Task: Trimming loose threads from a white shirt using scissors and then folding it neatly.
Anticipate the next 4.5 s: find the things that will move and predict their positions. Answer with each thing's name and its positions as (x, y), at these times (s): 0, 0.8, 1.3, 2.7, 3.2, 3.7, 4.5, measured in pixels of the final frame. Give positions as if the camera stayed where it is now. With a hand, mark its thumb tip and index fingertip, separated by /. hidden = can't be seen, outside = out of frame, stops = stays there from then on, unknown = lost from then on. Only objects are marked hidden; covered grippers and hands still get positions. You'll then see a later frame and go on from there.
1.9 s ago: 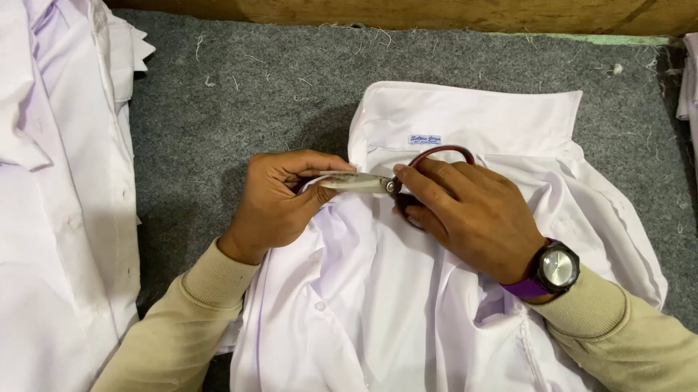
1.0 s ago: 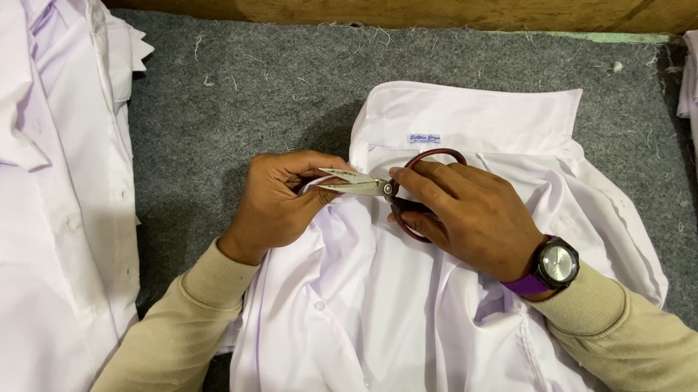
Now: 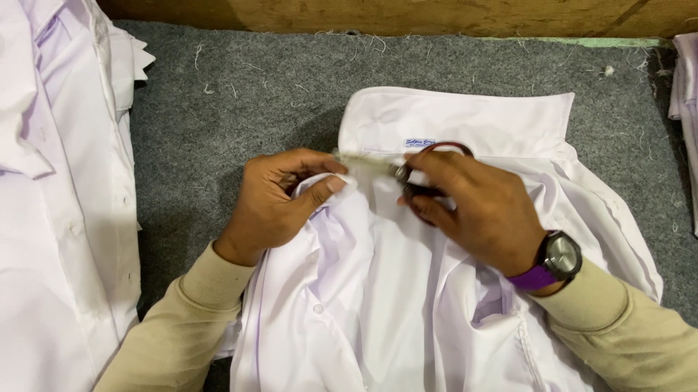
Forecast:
scissors with dark red handles: (402, 174) (550, 62) (342, 178) (350, 184) stops
left hand: (340, 183)/(343, 168) (282, 132)/(283, 127) (266, 131)/(269, 127) (264, 128)/(275, 128) (264, 129)/(275, 131) (262, 128)/(271, 128) (265, 128)/(272, 126)
right hand: (411, 199)/(412, 159) (546, 96)/(562, 53) (352, 156)/(318, 192) (356, 167)/(338, 193) (361, 167)/(337, 191) (361, 170)/(335, 193) (357, 177)/(331, 193)

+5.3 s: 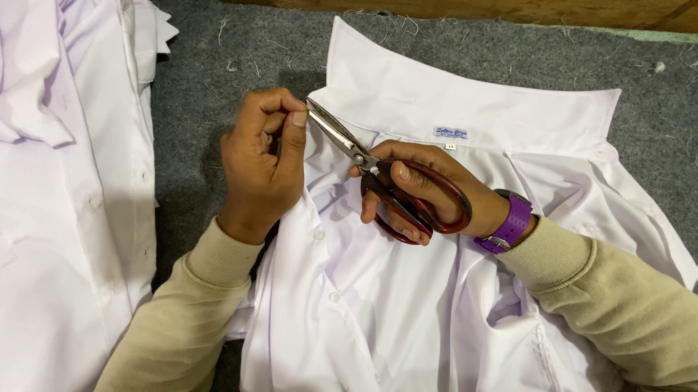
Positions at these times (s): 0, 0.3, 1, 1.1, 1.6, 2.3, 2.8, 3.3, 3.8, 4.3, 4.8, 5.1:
scissors with dark red handles: (376, 171) (378, 168) (373, 170) (374, 168) (390, 138) (364, 163) (380, 118) (659, 43) outside stops
white collared shirt: (440, 279) (441, 279) (438, 279) (438, 279) (438, 279) (436, 277) (434, 278) (449, 286) (437, 288) (447, 205) (448, 263) (417, 274)
left hand: (291, 110)/(298, 109) (303, 117)/(313, 115) (310, 121)/(319, 122) (307, 123)/(317, 121) (206, 99)/(197, 60) (298, 150)/(304, 123) (277, 145)/(304, 127) (257, 166)/(296, 107) (300, 135)/(308, 89) (303, 22)/outside (266, 284)/(283, 293) (67, 341)/(140, 316)
right hand: (391, 165)/(352, 176) (393, 162)/(353, 175) (389, 167)/(355, 177) (395, 164)/(354, 176) (421, 139)/(372, 145) (398, 176)/(365, 163) (404, 148)/(398, 95) (628, 64)/(644, 26) (562, 149)/(596, 165) outside (442, 234)/(445, 180) (474, 226)/(465, 170)

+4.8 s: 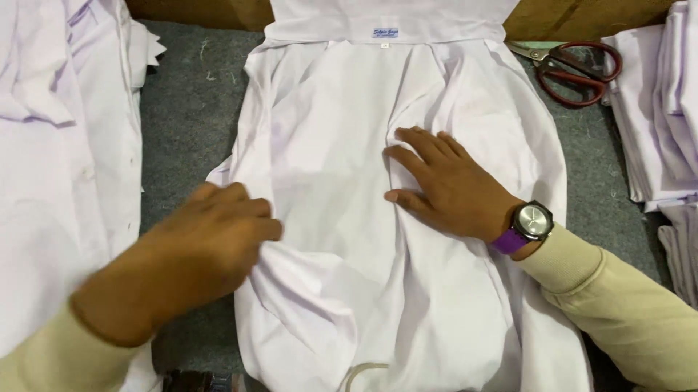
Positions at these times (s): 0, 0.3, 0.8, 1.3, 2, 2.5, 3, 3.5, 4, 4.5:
white collared shirt: (393, 212) (367, 220) (355, 223) (346, 221) (371, 179) (361, 165) (373, 181) (375, 179) (371, 174) (384, 176)
left hand: (239, 246)/(255, 256) (49, 304)/(120, 290) (166, 320)/(197, 224) (190, 314)/(195, 226) (345, 92)/(327, 58) (302, 71)/(310, 43) (321, 301)/(325, 241) (204, 275)/(179, 227) (236, 290)/(202, 236) (371, 187)/(376, 143)
right hand: (389, 195)/(389, 152) (417, 189)/(406, 145) (406, 301)/(385, 240) (453, 262)/(458, 192) (422, 129)/(431, 87) (432, 118)/(432, 79) (462, 277)/(465, 215) (530, 276)/(551, 218) (542, 291)/(557, 242) (410, 217)/(416, 171)

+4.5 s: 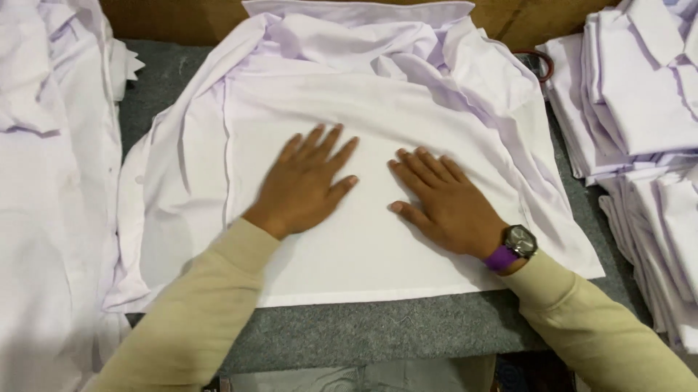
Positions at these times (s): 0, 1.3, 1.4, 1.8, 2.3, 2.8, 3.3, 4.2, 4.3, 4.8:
scissors with dark red handles: (534, 63) (515, 54) (516, 56) (541, 72) (584, 98) (655, 140) (522, 270) (524, 266) stops
white collared shirt: (365, 169) (358, 150) (358, 150) (368, 152) (360, 154) (355, 148) (374, 134) stops
left hand: (354, 181)/(354, 142) (409, 295)/(425, 286) (408, 296)/(426, 287) (417, 278)/(413, 281) (417, 340)/(395, 321) (488, 191)/(499, 194) (498, 185)/(497, 188) (496, 181)/(500, 183) (492, 185)/(499, 185) (499, 184)/(495, 185)
right hand: (392, 206)/(393, 166) (518, 68)/(506, 54) (517, 79)/(505, 62) unknown

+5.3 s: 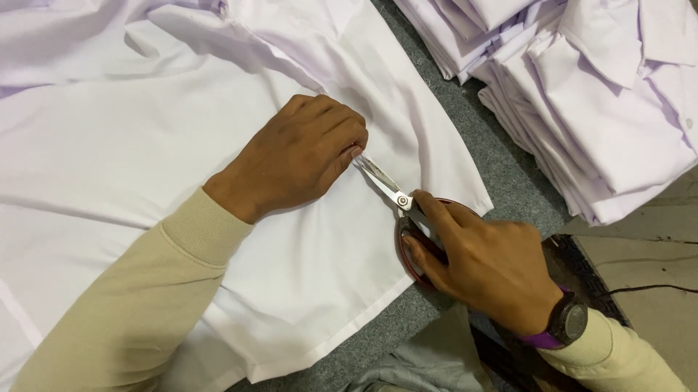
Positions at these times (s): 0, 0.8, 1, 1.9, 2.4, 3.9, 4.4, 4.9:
scissors with dark red handles: (412, 213) (404, 198) (403, 196) (402, 197) (399, 195) (461, 306) (511, 274) (544, 257)
white collared shirt: (188, 150) (187, 147) (188, 146) (188, 145) (190, 145) (196, 151) (218, 150) (223, 159)
left hand: (358, 143)/(353, 147) (357, 143)/(357, 152) (357, 142)/(358, 151) (354, 143)/(352, 154) (353, 142)/(355, 152) (353, 154)/(367, 145) (426, 222)/(425, 222) (470, 295)/(498, 291)
right hand: (409, 237)/(419, 192) (403, 223)/(409, 175) (402, 221)/(408, 174) (400, 223)/(405, 175) (399, 219)/(404, 172) (460, 342)/(457, 288) (514, 297)/(488, 261) (546, 282)/(519, 243)

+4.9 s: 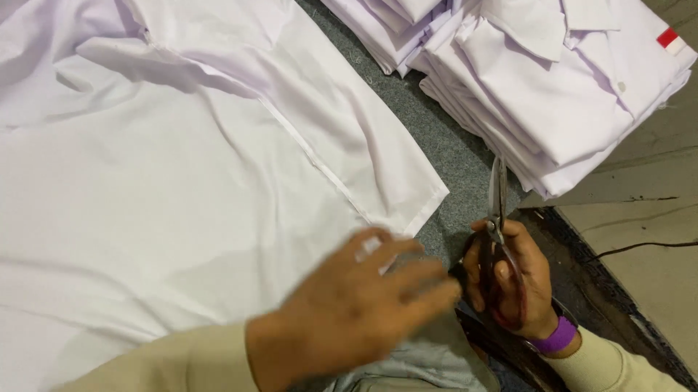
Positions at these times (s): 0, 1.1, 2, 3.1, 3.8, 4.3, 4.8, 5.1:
scissors with dark red handles: (497, 240) (464, 266) (459, 269) (431, 258) (374, 203) (378, 207) (379, 196) (382, 198)
white collared shirt: (153, 191) (125, 184) (121, 183) (117, 184) (110, 160) (116, 152) (119, 156) (124, 158)
left hand: (421, 289)/(447, 281) (287, 155)/(292, 156) (307, 167)/(303, 156) (302, 169)/(309, 149) (303, 165)/(309, 141) (304, 164)/(308, 141) (304, 166)/(309, 146) (306, 159)/(312, 155)
right hand: (499, 264)/(475, 228) (454, 281)/(454, 245) (450, 290)/(453, 248) (454, 263)/(398, 266) (375, 189)/(349, 227) (383, 197)/(357, 224) (384, 190)/(351, 211) (389, 204)/(357, 209)

